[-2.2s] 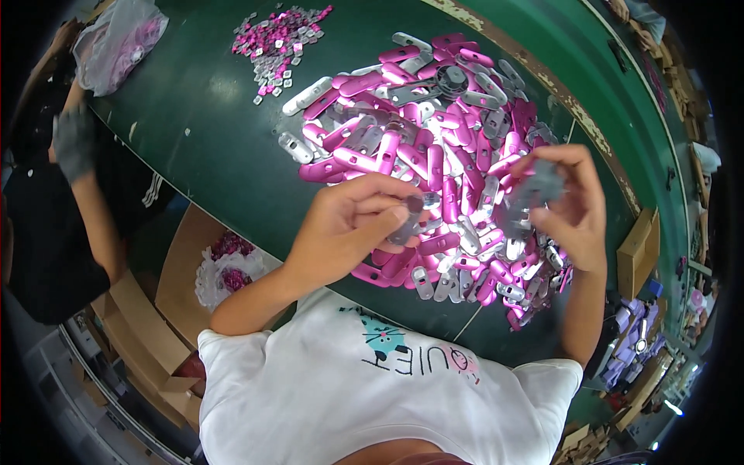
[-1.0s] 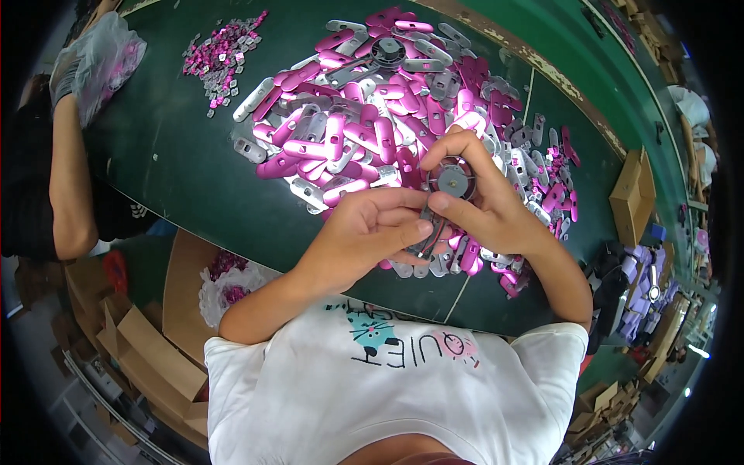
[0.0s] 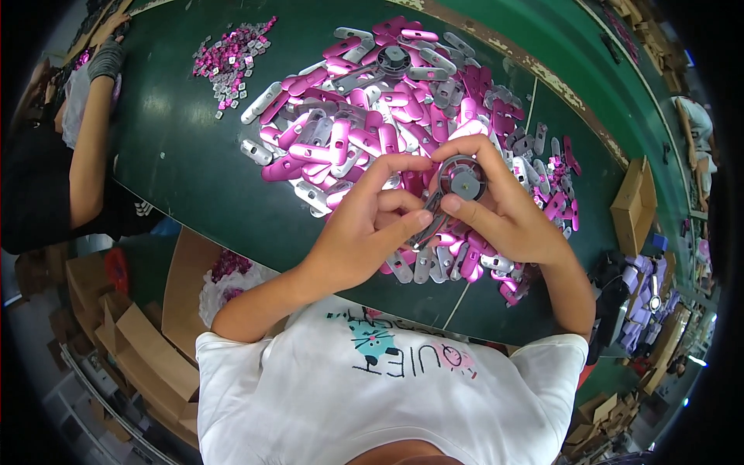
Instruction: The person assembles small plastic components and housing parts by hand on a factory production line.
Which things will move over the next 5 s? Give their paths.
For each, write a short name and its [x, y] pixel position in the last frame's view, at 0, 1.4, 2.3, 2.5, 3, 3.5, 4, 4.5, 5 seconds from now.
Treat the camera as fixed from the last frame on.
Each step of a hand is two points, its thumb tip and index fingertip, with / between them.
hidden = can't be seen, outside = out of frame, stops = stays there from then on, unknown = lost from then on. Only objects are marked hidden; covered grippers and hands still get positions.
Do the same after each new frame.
mini fan body, grey and pink: [449, 202] [376, 195] [339, 292] [350, 292] [383, 169] [414, 47] [394, 58] outside [599, 31]
pink oblong handle cover: [428, 221] [431, 178] hidden hidden hidden [419, 180] [422, 170] [499, 15] hidden
left hand: [426, 216]/[421, 172] [425, 177]/[450, 196] [442, 196]/[438, 169] [452, 208]/[444, 170] [453, 173]/[489, 132] [393, 151]/[431, 92] [387, 135]/[417, 93] [363, 77]/[327, 18] [392, 141]/[397, 113]
right hand: [443, 199]/[436, 158] [428, 215]/[417, 165] [451, 213]/[463, 195] [449, 213]/[461, 192] [455, 198]/[473, 202] [440, 188]/[433, 175] [450, 175]/[438, 172] [513, 24]/[520, 32] [551, 89]/[552, 87]

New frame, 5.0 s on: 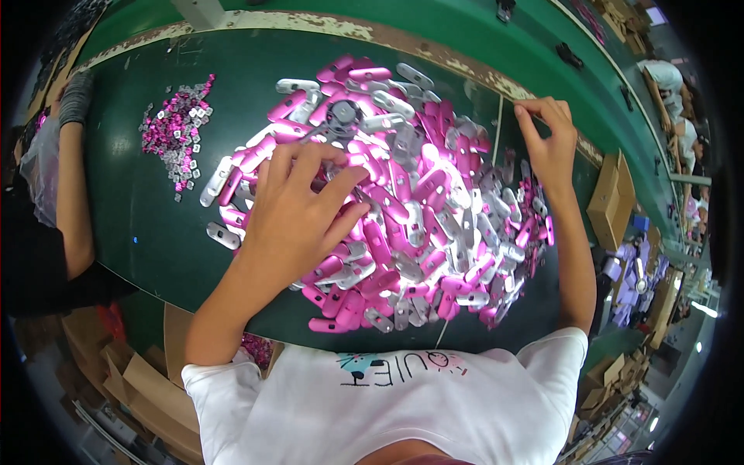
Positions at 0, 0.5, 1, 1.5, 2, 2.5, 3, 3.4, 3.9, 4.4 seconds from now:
mini fan body, grey and pink: hidden hidden hidden hidden hidden hidden [393, 9] [393, 9] [414, 2] [429, 192]
pink oblong handle cover: hidden hidden hidden [376, 192] [382, 200] [402, 208] [404, 215] [388, 222] [383, 207] [395, 213]
tiny square button: hidden hidden [439, 188] [407, 217] [409, 211] [413, 205] hidden hidden hidden hidden
left hand: [356, 206]/[357, 177] [364, 205]/[364, 186] [370, 216]/[371, 198] [375, 194]/[368, 186] [382, 209]/[392, 192] [397, 222]/[402, 189] [401, 235]/[406, 213] [381, 230]/[382, 223] [378, 199]/[378, 198] [379, 202]/[394, 200]
right hand: [520, 110]/[521, 107] [503, 129]/[505, 122] [446, 182]/[443, 165] [412, 228]/[411, 209] [415, 223]/[412, 207] [415, 218]/[425, 209] [413, 224]/[429, 213] [422, 206]/[409, 200] [414, 8]/outside [428, 168]/[435, 121]

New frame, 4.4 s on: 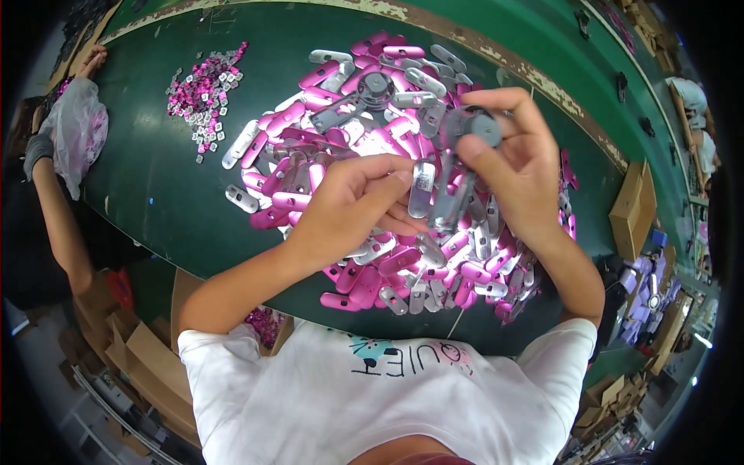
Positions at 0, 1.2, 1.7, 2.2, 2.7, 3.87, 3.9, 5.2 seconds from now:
mini fan body, grey and pink: [463, 163] [459, 181] [383, 197] [398, 206] [403, 220] hidden hidden hidden
pink oblong handle cover: [422, 189] [433, 202] [399, 169] [422, 179] [437, 210] hidden hidden hidden
left hand: [407, 176]/[421, 178] [424, 197]/[420, 193] [390, 150]/[428, 164] [413, 182]/[425, 196] [421, 224]/[404, 200] [333, 106]/[317, 85] [321, 102]/[307, 90] [328, 95]/[318, 84]
right hand: [460, 143]/[471, 98] [442, 195]/[456, 160] [434, 213]/[437, 129] [404, 210]/[411, 148] [456, 222]/[430, 193] outside [364, 0]/outside [393, 52]/[387, 40]

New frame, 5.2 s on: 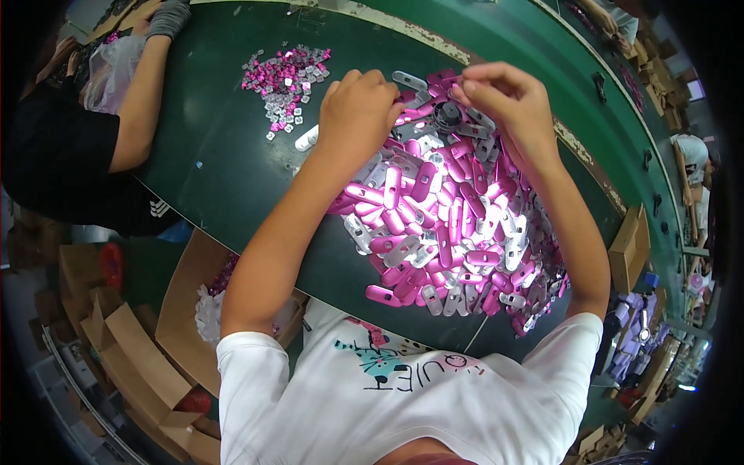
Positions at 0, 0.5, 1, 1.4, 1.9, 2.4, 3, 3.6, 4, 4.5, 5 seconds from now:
mini fan body, grey and pink: hidden hidden hidden hidden hidden hidden hidden [515, 167] [483, 170] [484, 164] [480, 162]
pink oblong handle cover: hidden hidden [401, 78] [476, 159] [478, 182] [465, 172] [460, 169] [469, 177] [468, 189] stops
tiny square button: [460, 79] [475, 170] [469, 170] [477, 170] hidden hidden hidden hidden hidden hidden hidden
left hand: [400, 109]/[392, 97] [400, 102]/[390, 92] [399, 88]/[388, 87] [467, 167]/[468, 160] [477, 184]/[474, 181] [462, 170]/[462, 166] [456, 167]/[456, 165] [461, 166]/[470, 172] [461, 172]/[472, 175] [466, 174]/[476, 175] [469, 175]/[475, 174]
right hand: [471, 85]/[465, 75] [485, 176]/[478, 158] [474, 181]/[472, 161] [485, 182]/[486, 166] [493, 180]/[498, 152] [542, 74]/[543, 62] [420, 14]/[391, 2] [504, 137]/[508, 126] [472, 148]/[487, 131] [472, 140]/[484, 126] [468, 152]/[480, 117]

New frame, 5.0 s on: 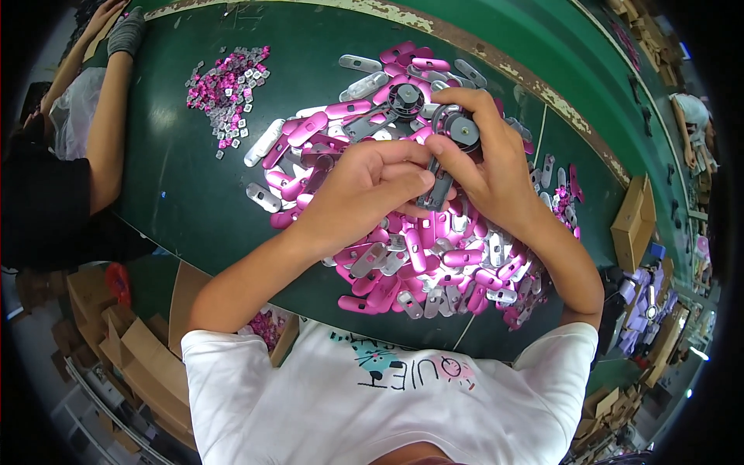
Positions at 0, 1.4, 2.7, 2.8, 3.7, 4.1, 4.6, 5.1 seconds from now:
mini fan body, grey and pink: [445, 156] [428, 198] [426, 204] [426, 203] [466, 12] hidden hidden hidden
pink oblong handle cover: [432, 186] [422, 154] [448, 203] [448, 204] [482, 19] hidden hidden hidden
left hand: [431, 174]/[443, 168] [412, 150]/[444, 175] [422, 219]/[423, 184] [420, 216]/[423, 168] [407, 167]/[367, 62] [335, 120]/[332, 79] [347, 111]/[342, 98] [342, 115]/[337, 100]
right hand: [427, 147]/[439, 101] [456, 216]/[427, 196] [457, 211]/[444, 190] [458, 207]/[444, 192] [500, 28]/[492, 21] [439, 8]/outside [280, 43]/[272, 32] [276, 49]/[275, 41]

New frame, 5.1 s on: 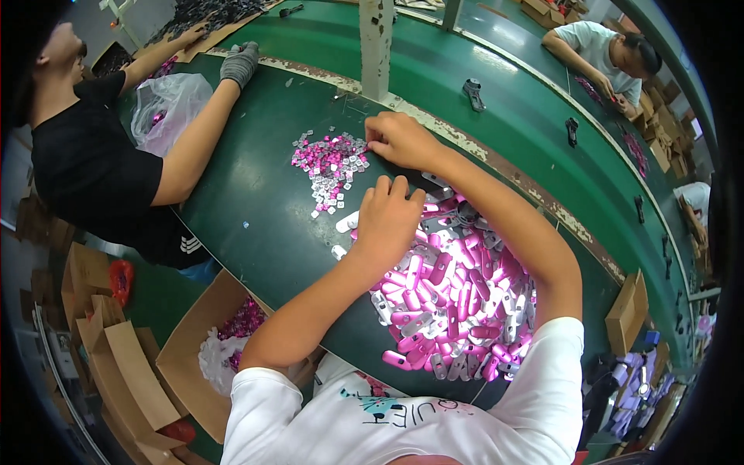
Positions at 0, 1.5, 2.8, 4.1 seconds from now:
mini fan body, grey and pink: [473, 94] [473, 94] [543, 147] [475, 231]
pink oblong handle cover: hidden [466, 211] [453, 233] [462, 254]
left hand: [414, 213]/[414, 200] [458, 217]/[459, 209] [448, 229]/[456, 226] [462, 249]/[465, 247]
right hand: [375, 144]/[376, 137] [474, 210]/[479, 200] [530, 120]/[531, 122] [475, 225]/[469, 196]

